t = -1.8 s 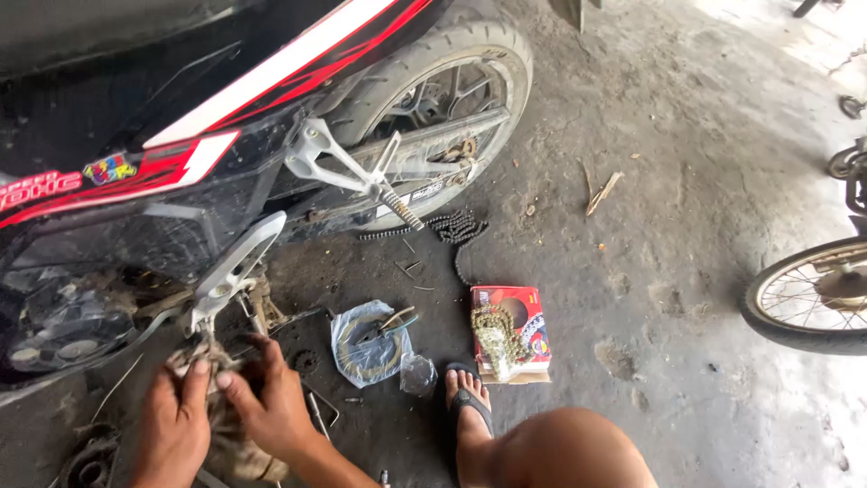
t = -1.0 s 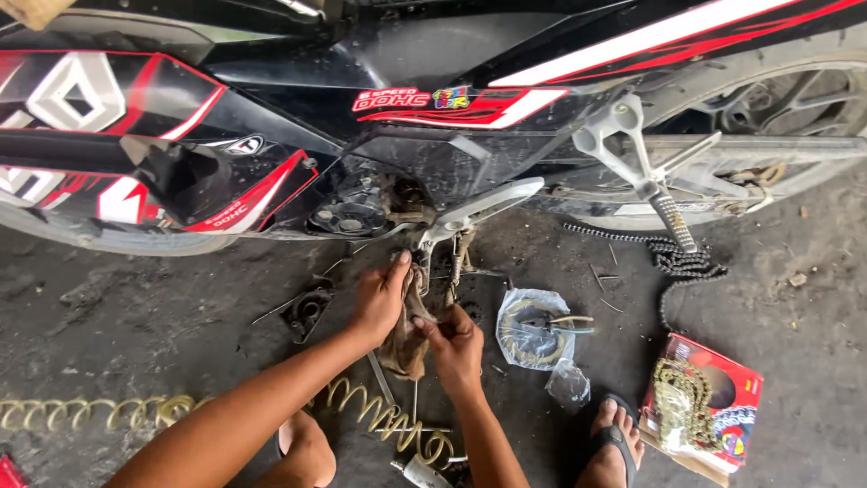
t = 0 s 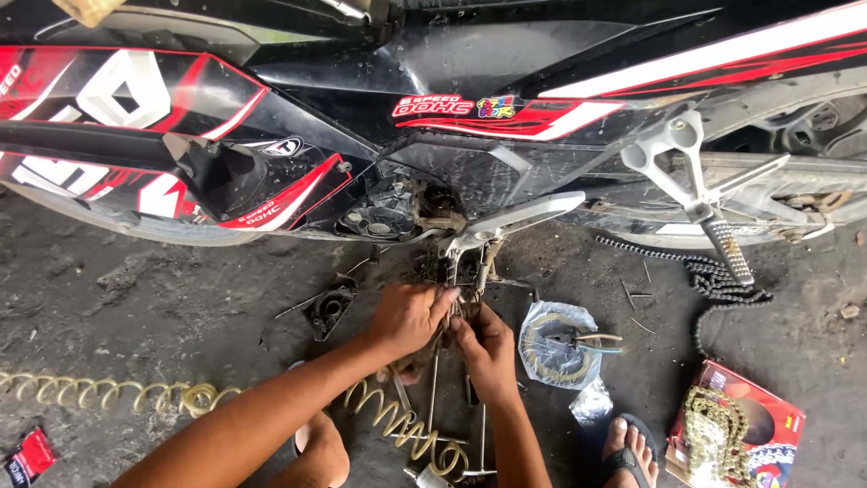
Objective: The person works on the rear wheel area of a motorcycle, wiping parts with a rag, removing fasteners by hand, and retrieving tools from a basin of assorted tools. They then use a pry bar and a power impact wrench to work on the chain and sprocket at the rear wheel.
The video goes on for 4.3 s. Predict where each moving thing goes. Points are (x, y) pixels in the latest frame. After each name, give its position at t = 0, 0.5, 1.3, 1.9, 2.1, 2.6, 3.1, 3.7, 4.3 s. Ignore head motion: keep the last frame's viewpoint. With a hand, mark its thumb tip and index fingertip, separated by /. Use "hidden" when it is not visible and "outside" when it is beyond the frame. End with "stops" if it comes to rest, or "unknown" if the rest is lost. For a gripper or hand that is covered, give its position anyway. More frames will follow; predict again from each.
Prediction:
dirty brown rag: (427, 346) (451, 354) (455, 364) (442, 343) (445, 384) (444, 391) stops
small dark sprocket retainer plate: hidden (461, 300) (469, 305) (475, 308) (478, 301) (466, 292) (449, 211) (449, 201) hidden
left hand: (453, 294)/(445, 305) (456, 303)/(455, 303) (466, 304)/(458, 305) (432, 268)/(436, 289) (458, 332)/(446, 346) (454, 291)/(456, 283) (449, 206)/(448, 202) (445, 201)/(444, 197) (449, 197)/(450, 193)
right hand: (456, 323)/(454, 323) (465, 317)/(463, 324) (458, 313)/(455, 329) (480, 310)/(472, 326) (490, 306)/(476, 315) (478, 299)/(469, 317) (449, 235)/(456, 223) (449, 224)/(454, 209) (445, 224)/(448, 210)

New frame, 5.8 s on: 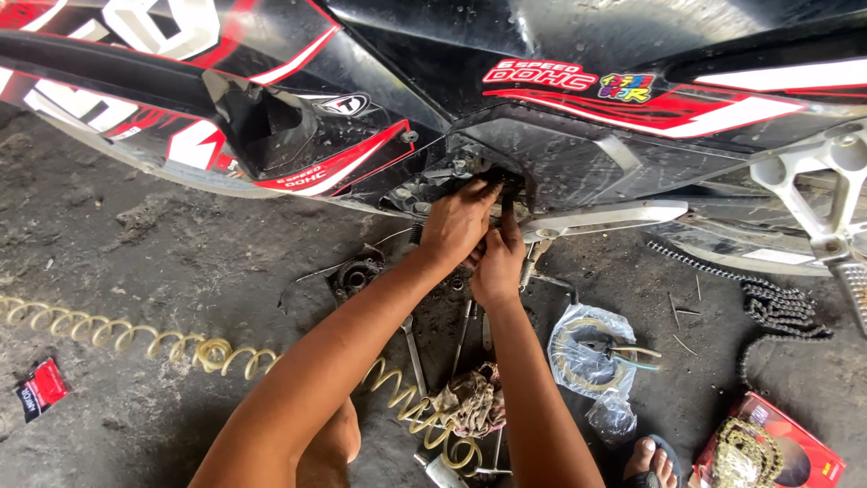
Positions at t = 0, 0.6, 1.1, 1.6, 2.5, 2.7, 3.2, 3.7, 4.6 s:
left hand: (490, 205)/(500, 191) (493, 211)/(501, 189) (488, 211)/(497, 191) (483, 218)/(484, 184) (475, 219)/(484, 193) (472, 215)/(482, 193) (474, 222)/(484, 193) (476, 213)/(485, 185) (483, 219)/(494, 199)
right hand: (492, 224)/(503, 198) (497, 226)/(506, 200) (499, 228)/(512, 208) (502, 227)/(519, 205) (494, 230)/(504, 201) (491, 230)/(502, 202) (491, 231)/(503, 202) (493, 230)/(507, 202) (497, 219)/(519, 197)

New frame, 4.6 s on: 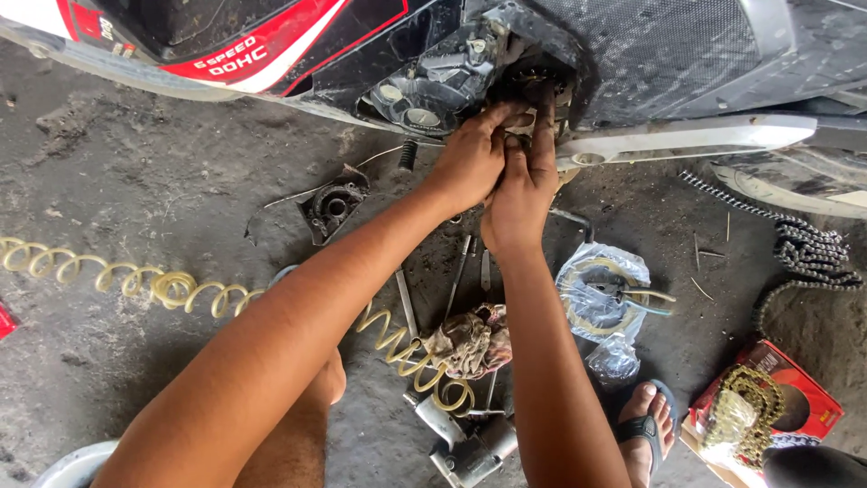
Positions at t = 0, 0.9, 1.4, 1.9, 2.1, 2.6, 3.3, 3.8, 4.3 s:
small dark sprocket retainer plate: (535, 89) (501, 199) (497, 159) hidden hidden hidden hidden hidden hidden
left hand: (500, 133)/(518, 105) (492, 218)/(488, 207) (482, 156)/(475, 145) (497, 136)/(513, 100) (513, 138)/(518, 89) (499, 134)/(518, 81) (495, 154)/(508, 98) (467, 165)/(481, 115) (469, 167)/(487, 120)
right hand: (521, 133)/(555, 101) (543, 187)/(511, 162) (529, 175)/(523, 153) (526, 138)/(538, 120) (520, 133)/(539, 113) (506, 144)/(521, 119) (515, 171)/(492, 150) (471, 165)/(480, 138) (476, 165)/(485, 141)

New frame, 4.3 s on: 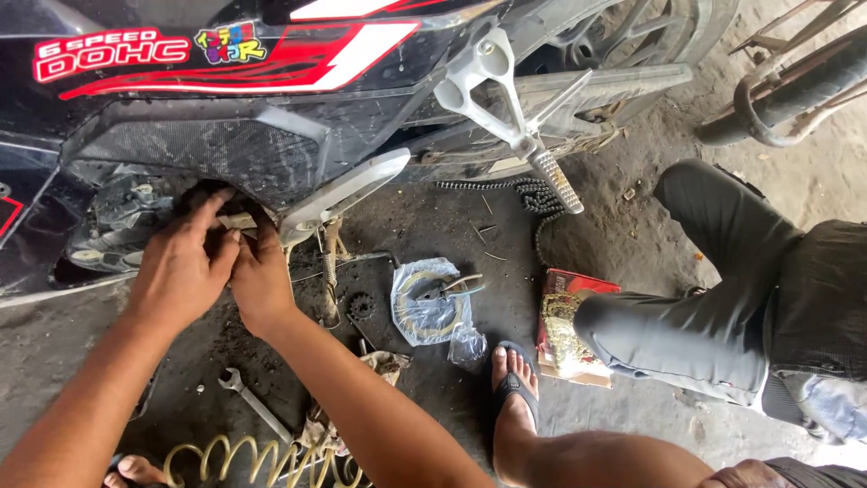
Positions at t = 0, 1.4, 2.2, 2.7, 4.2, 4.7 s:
left hand: (229, 240)/(224, 193) (203, 204)/(190, 174) (228, 261)/(217, 254) (263, 299)/(265, 290) (271, 308)/(274, 302) (272, 311)/(273, 303)
right hand: (237, 234)/(243, 208) (271, 205)/(284, 193) (304, 189)/(309, 189) (300, 167)/(299, 163) (307, 163)/(299, 157) (302, 160)/(296, 159)

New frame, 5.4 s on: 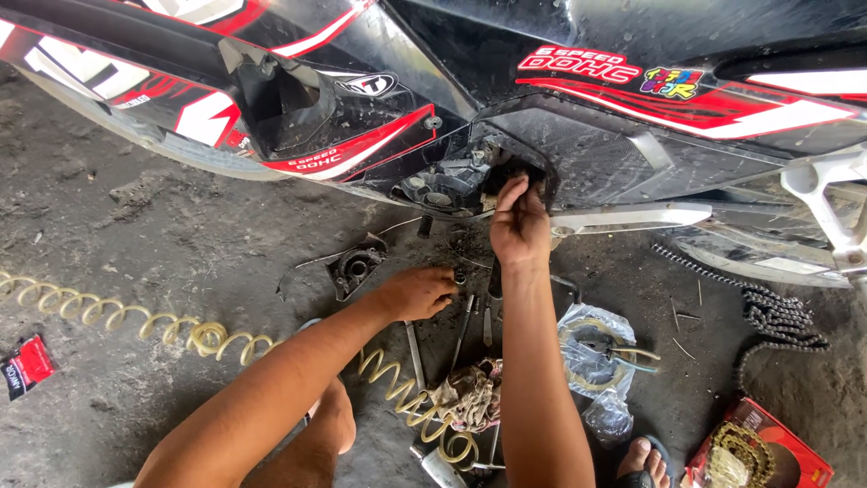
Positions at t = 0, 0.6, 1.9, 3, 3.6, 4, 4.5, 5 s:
left hand: (449, 298)/(451, 293) (458, 281)/(457, 277) (453, 231)/(457, 235) (447, 255)/(455, 251) (450, 259)/(453, 259) (449, 261)/(452, 259) (453, 267)/(454, 270) (459, 276)/(456, 280)
right hand: (538, 183)/(530, 180) (535, 187)/(525, 186) (509, 204)/(504, 196) (514, 193)/(510, 189) (512, 193)/(504, 184) (515, 191)/(502, 187) (516, 188)/(501, 188) (510, 184)/(499, 183)

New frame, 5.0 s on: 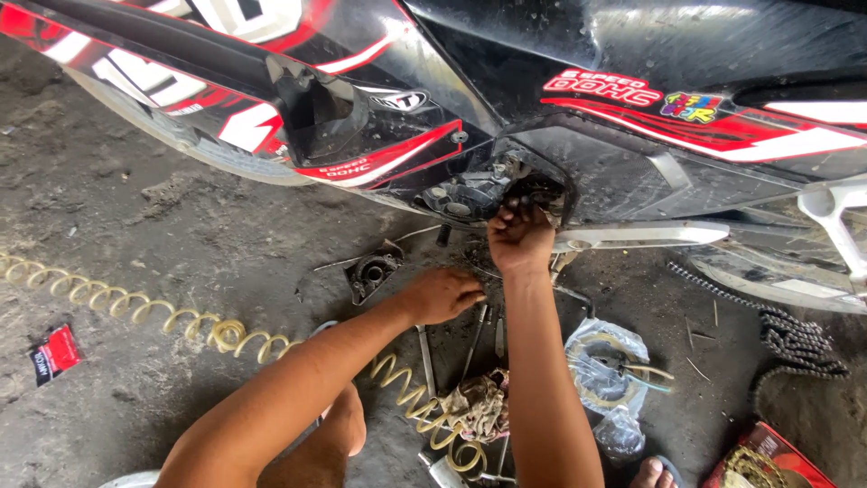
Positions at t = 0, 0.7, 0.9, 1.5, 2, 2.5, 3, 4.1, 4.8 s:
left hand: (480, 294)/(476, 297) (419, 323)/(416, 307) (227, 418)/(231, 394) outside outside outside outside outside outside
right hand: (536, 207)/(527, 205) (533, 240)/(522, 232) (370, 411)/(375, 375) outside outside outside outside outside/(411, 485) outside

